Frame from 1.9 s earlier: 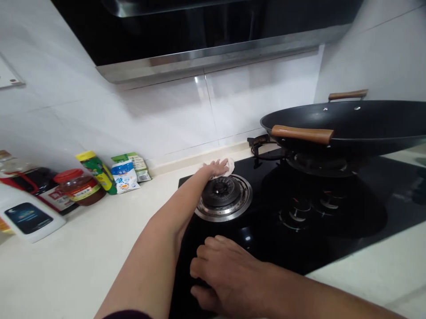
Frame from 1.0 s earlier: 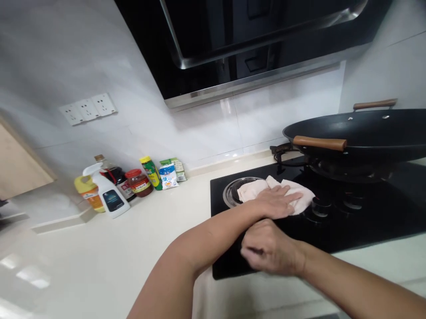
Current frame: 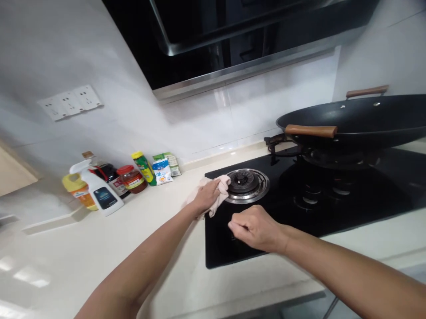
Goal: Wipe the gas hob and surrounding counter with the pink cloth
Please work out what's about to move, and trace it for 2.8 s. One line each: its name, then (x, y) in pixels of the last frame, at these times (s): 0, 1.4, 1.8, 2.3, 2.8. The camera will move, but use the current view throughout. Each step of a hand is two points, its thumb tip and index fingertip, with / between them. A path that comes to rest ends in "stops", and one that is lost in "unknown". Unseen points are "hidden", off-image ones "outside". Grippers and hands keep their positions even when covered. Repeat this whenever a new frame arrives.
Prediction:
pink cloth: (213, 193) (284, 176) (274, 190) (244, 223) (252, 223)
left hand: (219, 189)/(222, 179) (301, 187)/(305, 174) (298, 204)/(299, 185) (276, 247)/(276, 224) (193, 231)/(199, 220)
right hand: (232, 225)/(245, 235) (230, 257)/(238, 251) (240, 261)/(252, 263) (250, 205)/(245, 216) (249, 225)/(244, 212)

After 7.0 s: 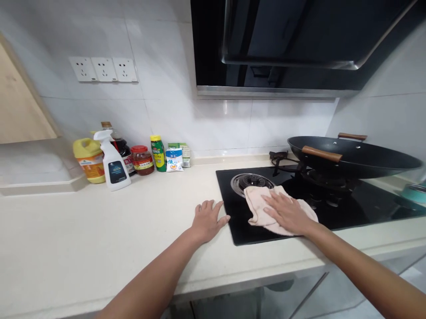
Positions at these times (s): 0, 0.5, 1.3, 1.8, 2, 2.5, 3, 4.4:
pink cloth: (276, 209) (239, 210) (220, 186) (240, 173) (249, 176) (277, 184) (256, 206) (264, 171)
left hand: (227, 215)/(222, 203) (218, 208)/(215, 194) (225, 213)/(220, 200) (226, 215)/(222, 205) (226, 215)/(222, 205) (227, 213)/(222, 204) (227, 211)/(221, 200) (231, 219)/(224, 208)
right hand: (265, 209)/(262, 197) (233, 205)/(229, 200) (220, 179)/(219, 177) (241, 171)/(241, 169) unknown

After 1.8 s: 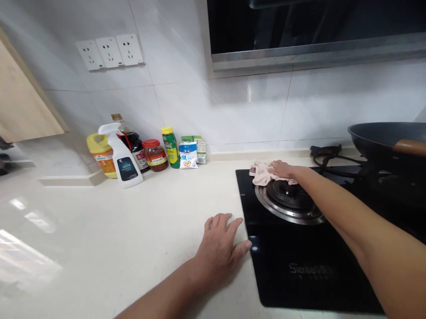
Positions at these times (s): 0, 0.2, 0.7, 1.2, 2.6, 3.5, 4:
pink cloth: (268, 174) (280, 178) (326, 196) (295, 233) (302, 173) (247, 181) (257, 236)
left hand: (247, 242)/(243, 222) (248, 241)/(242, 222) (250, 239)/(243, 221) (249, 236)/(241, 215) (255, 250)/(245, 226) (247, 228)/(235, 203) (224, 205)/(216, 192)

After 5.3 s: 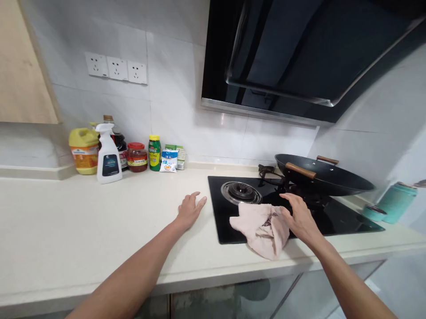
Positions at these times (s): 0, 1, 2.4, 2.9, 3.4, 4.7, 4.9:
pink cloth: (264, 229) (239, 255) (287, 200) (286, 198) (265, 199) (308, 200) (319, 209)
left hand: (204, 198)/(200, 194) (203, 196)/(203, 200) (207, 201)/(207, 207) stops
right hand: (280, 208)/(278, 195) (237, 245)/(235, 231) (292, 204)/(285, 200) (294, 207)/(284, 199) (263, 207)/(263, 197) (301, 199)/(301, 196) unknown

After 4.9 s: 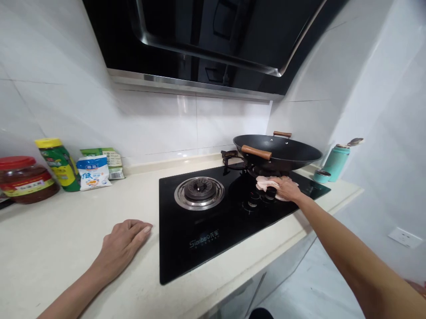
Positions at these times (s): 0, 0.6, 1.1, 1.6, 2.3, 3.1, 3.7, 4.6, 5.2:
pink cloth: (280, 189) (350, 234) (292, 216) (195, 290) (224, 217) (223, 203) (155, 272) (204, 242) (141, 298)
left hand: (147, 228)/(152, 229) (151, 233)/(154, 229) (155, 234)/(156, 228) (155, 236)/(154, 229) (149, 234)/(153, 235) (152, 234)/(154, 235) (144, 229)/(150, 232) (151, 231)/(154, 232) (144, 228)/(150, 234)

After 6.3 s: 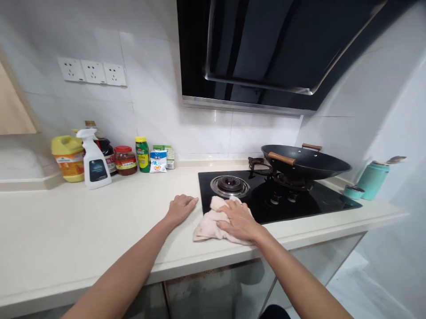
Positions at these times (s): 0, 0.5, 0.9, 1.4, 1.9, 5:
pink cloth: (220, 222) (201, 214) (210, 210) (202, 186) (205, 173) hidden
left hand: (197, 199)/(196, 204) (201, 206)/(200, 192) (215, 224)/(212, 206) (206, 188)/(202, 180) (210, 170)/(207, 168) unknown
right hand: (219, 224)/(218, 213) (204, 199)/(203, 190) (231, 176)/(229, 179) (226, 179)/(223, 183) (208, 200)/(210, 202) (227, 175)/(226, 179)

